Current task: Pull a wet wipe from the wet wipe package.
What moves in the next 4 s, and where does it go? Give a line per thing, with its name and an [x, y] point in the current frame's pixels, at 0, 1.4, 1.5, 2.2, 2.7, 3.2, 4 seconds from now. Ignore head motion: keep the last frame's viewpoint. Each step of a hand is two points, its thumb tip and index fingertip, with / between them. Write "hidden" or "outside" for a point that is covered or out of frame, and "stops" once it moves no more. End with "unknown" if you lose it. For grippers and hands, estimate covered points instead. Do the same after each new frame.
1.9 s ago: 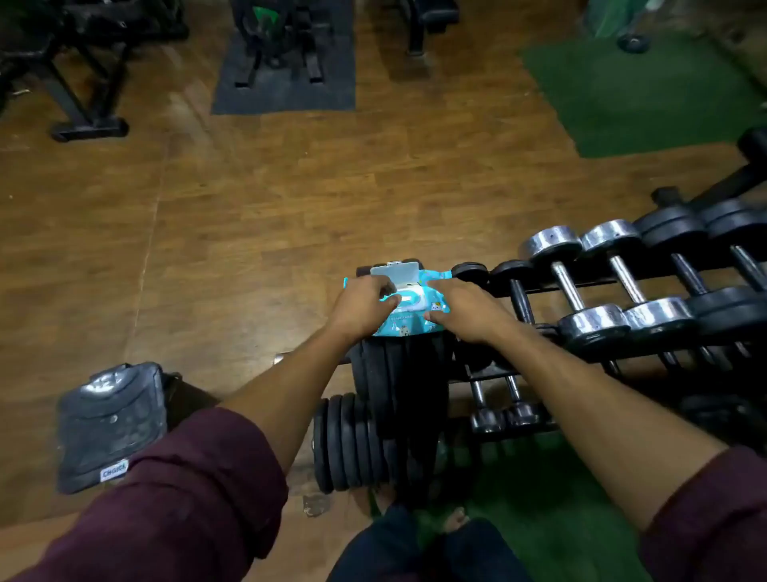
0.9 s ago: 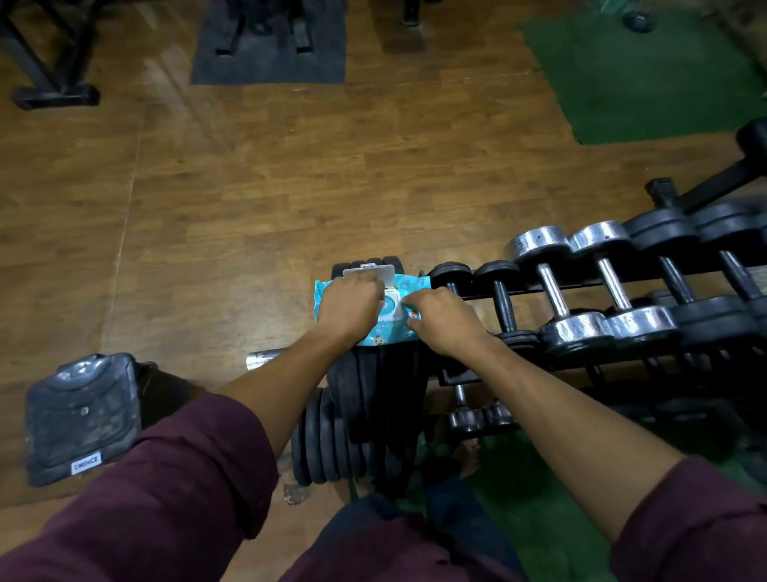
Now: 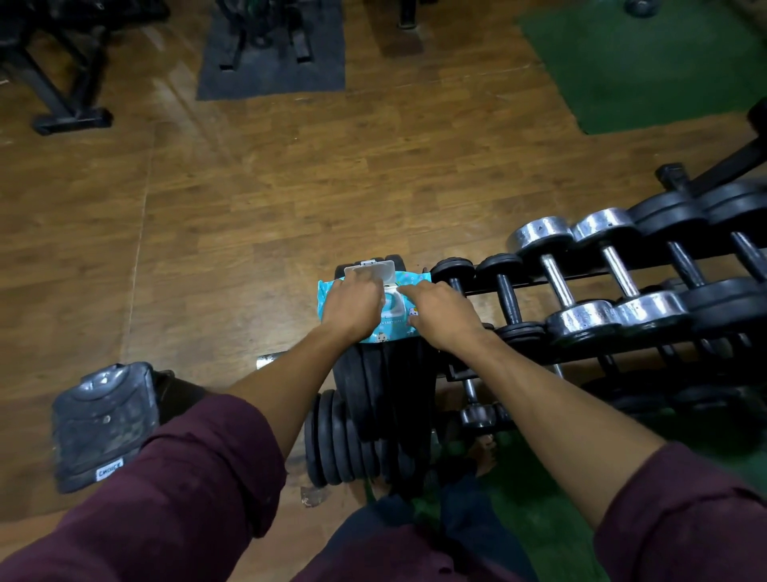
white wet wipe: hidden hidden hidden [386, 293] [377, 292] [379, 285] [334, 259]
left hand: [375, 294]/[373, 297] [379, 296]/[378, 298] [374, 296]/[374, 298] [382, 291]/[383, 296] [386, 297]/[376, 287] [371, 283]/[376, 292] [328, 211]/[329, 233]

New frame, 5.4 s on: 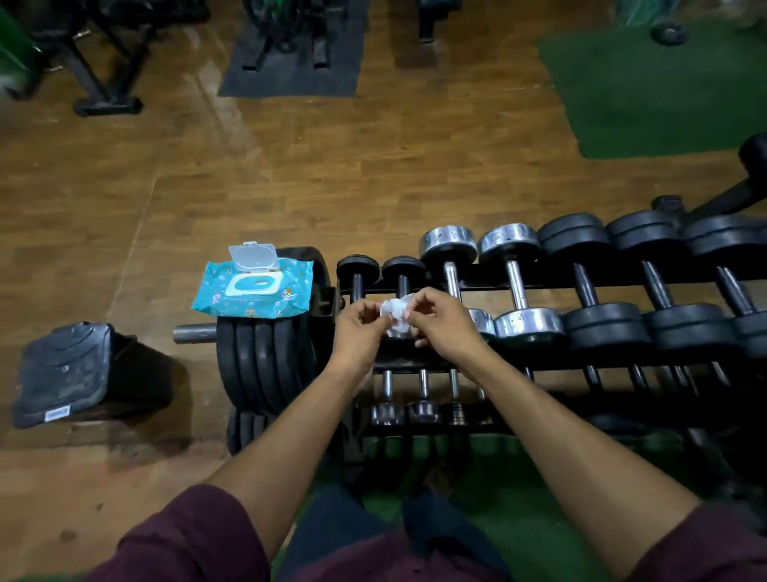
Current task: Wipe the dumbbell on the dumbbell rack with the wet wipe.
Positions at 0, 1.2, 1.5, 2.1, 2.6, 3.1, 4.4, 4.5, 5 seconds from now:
white wet wipe: [398, 314] [372, 288] [372, 286] [350, 308] [347, 301] [348, 290] [351, 277] [354, 276] [368, 306]
left hand: [394, 321]/[390, 315] [357, 318]/[332, 318] [368, 315]/[342, 327] [369, 320]/[342, 322] stops
right hand: [405, 313]/[411, 313] [381, 288]/[374, 276] [381, 278]/[371, 280] [368, 309]/[354, 312] [356, 297]/[347, 296] [357, 291]/[356, 283] [377, 290]/[355, 271] [374, 285]/[360, 270] [377, 301]/[374, 308]

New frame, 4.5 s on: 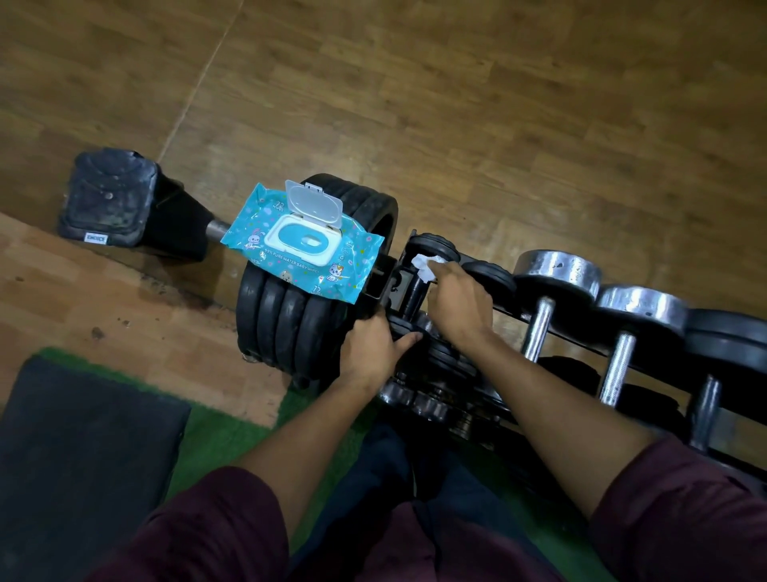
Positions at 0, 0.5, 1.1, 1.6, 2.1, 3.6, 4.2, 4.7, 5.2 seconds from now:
white wet wipe: [424, 266] [424, 307] [411, 301] [399, 278] hidden [435, 285] [465, 316] [468, 320] [457, 331]
left hand: [420, 330]/[382, 307] [420, 332]/[382, 311] [420, 332]/[381, 314] [421, 333]/[381, 316] [418, 334]/[381, 326] [420, 332]/[381, 315] [451, 378]/[439, 339] [444, 381]/[443, 343] [440, 380]/[441, 347]
right hand: [443, 290]/[434, 261] [437, 306]/[429, 312] [424, 298]/[419, 304] [418, 283]/[413, 286] [398, 304]/[392, 307] [446, 292]/[434, 283] [467, 318]/[473, 317] [478, 334]/[458, 324] [467, 337]/[450, 332]

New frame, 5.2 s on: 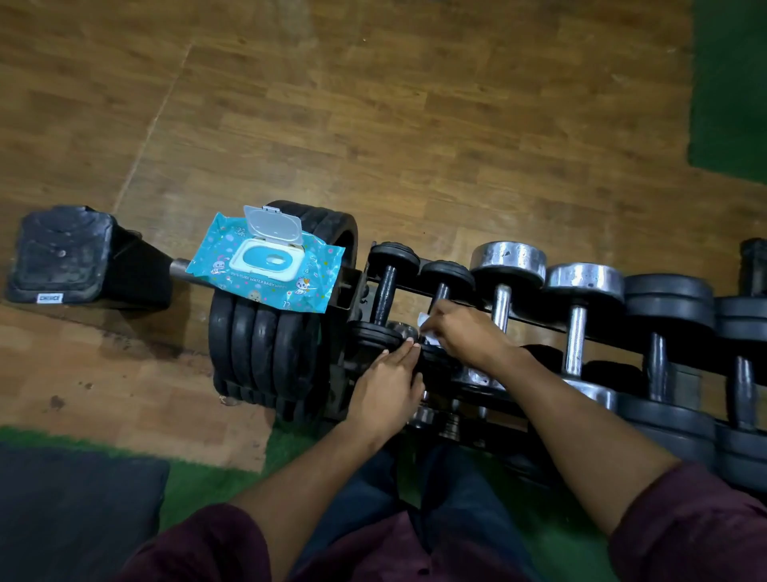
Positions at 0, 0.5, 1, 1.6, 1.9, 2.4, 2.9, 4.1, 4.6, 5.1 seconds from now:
white wet wipe: [427, 326] [439, 293] [456, 300] [446, 333] [444, 336] [443, 344] [433, 297] hidden [414, 324] [487, 314]
left hand: [417, 375]/[414, 345] [433, 373]/[413, 344] [439, 373]/[416, 344] [432, 376]/[414, 344] [432, 376]/[417, 342] [430, 375]/[415, 342] [429, 376]/[414, 344] [426, 374]/[414, 338] [426, 368]/[413, 337] [467, 366]/[445, 344]
right hand: [436, 331]/[421, 328] [467, 319]/[444, 299] [455, 309]/[452, 305] [452, 340]/[450, 337] [452, 343]/[447, 343] [447, 343]/[449, 346] [455, 296]/[439, 292] [434, 313]/[432, 321] [428, 327]/[417, 340] [493, 318]/[480, 314]

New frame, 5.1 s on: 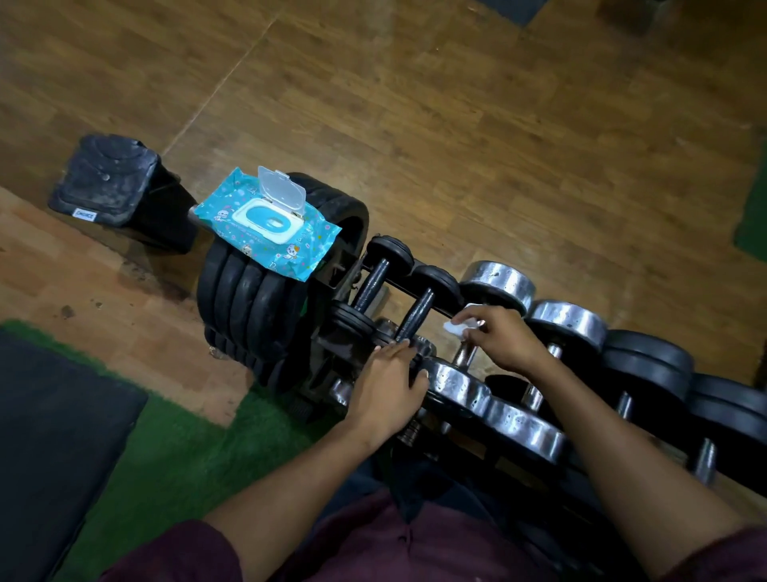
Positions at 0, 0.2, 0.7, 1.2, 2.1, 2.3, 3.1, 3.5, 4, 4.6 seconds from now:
white wet wipe: [460, 326] [469, 342] [464, 356] [471, 343] [490, 325] [488, 330] [476, 363] [485, 363] [473, 317] [462, 336]
left hand: [423, 368]/[411, 343] [459, 384]/[441, 347] [475, 391]/[443, 347] [476, 392]/[442, 344] [472, 397]/[440, 344] stops
right hand: [465, 332]/[454, 325] [475, 347]/[463, 337] [480, 370]/[457, 357] [485, 355]/[463, 342] [491, 333]/[498, 320] [487, 332]/[492, 332] [480, 371]/[468, 356] [488, 362]/[494, 367] [494, 325]/[479, 317] [475, 323]/[475, 329]

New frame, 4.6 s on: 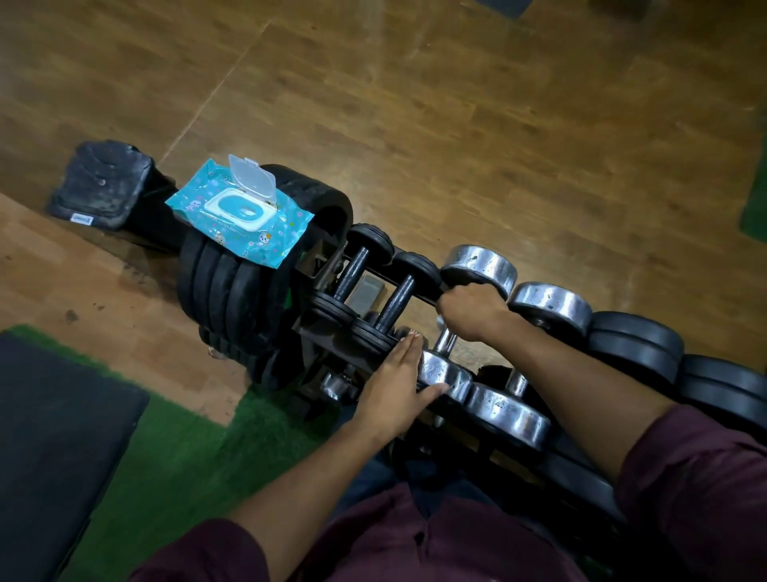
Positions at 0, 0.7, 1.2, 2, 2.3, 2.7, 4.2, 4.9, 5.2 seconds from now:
white wet wipe: [441, 322] [454, 327] [463, 331] [456, 348] [459, 341] [458, 354] [517, 330] [526, 386] [524, 373]
left hand: [447, 380]/[416, 328] [449, 381]/[416, 326] [448, 380]/[414, 327] [448, 382]/[416, 329] [447, 381]/[416, 328] [447, 381]/[415, 328] [452, 386]/[428, 334] [487, 468]/[499, 403] [480, 470]/[496, 405]
right hand: [453, 307]/[454, 314] [440, 332]/[425, 343] [479, 341]/[472, 340] [459, 354]/[455, 346] [454, 351]/[455, 333] [460, 355]/[457, 346] [518, 335]/[525, 323] [520, 392]/[517, 385] [533, 372]/[536, 362]

